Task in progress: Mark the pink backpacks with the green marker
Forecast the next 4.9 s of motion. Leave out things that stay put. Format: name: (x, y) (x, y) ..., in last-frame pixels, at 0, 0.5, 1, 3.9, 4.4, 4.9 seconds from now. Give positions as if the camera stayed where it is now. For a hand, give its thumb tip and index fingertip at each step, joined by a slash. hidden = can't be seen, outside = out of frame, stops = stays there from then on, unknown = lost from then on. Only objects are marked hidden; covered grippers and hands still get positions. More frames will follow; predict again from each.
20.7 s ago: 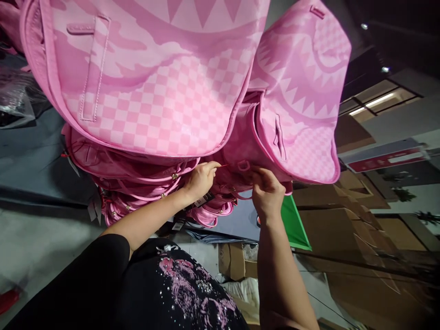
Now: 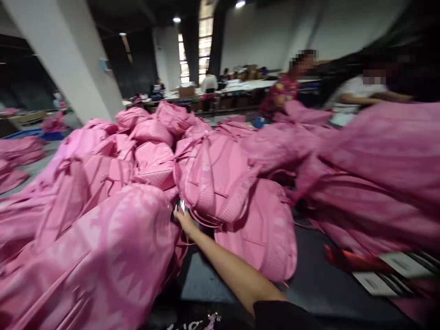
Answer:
black and pink hang tags: (180, 208) (201, 229) outside outside outside outside
right hand: (174, 212)/(174, 217) (205, 231)/(206, 233) outside unknown

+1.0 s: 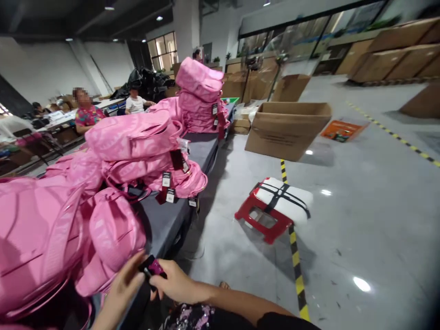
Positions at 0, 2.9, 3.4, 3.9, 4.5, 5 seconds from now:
green marker: hidden (186, 148) (186, 148) (186, 148) (190, 145) (194, 143)
black and pink hang tags: (153, 268) (203, 145) (202, 146) (207, 156) (206, 155) hidden
left hand: (155, 256)/(157, 251) (206, 140)/(203, 144) (203, 141)/(201, 143) (207, 151)/(206, 154) (206, 152)/(205, 153) (193, 149)/(189, 148)

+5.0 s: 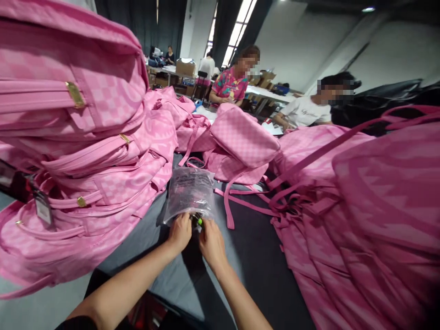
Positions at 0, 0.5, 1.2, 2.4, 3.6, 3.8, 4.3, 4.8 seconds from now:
green marker: (199, 220) (190, 210) (190, 214) outside outside outside outside outside
pink patterned backpack: (67, 75) (67, 75) (73, 82) (196, 296) (180, 300) (175, 293) (177, 292) (175, 285)
left hand: (188, 220)/(192, 210) (187, 192)/(183, 179) (67, 75)/outside outside (254, 274)/(240, 262) (245, 267)/(232, 258) (235, 304)/(229, 277) (230, 292)/(224, 282)
right hand: (202, 229)/(197, 220) (191, 207)/(191, 203) (191, 214)/(195, 203) outside/(265, 294) outside/(301, 308) (275, 328)/(270, 306) outside/(276, 323) (253, 294)/(243, 302)

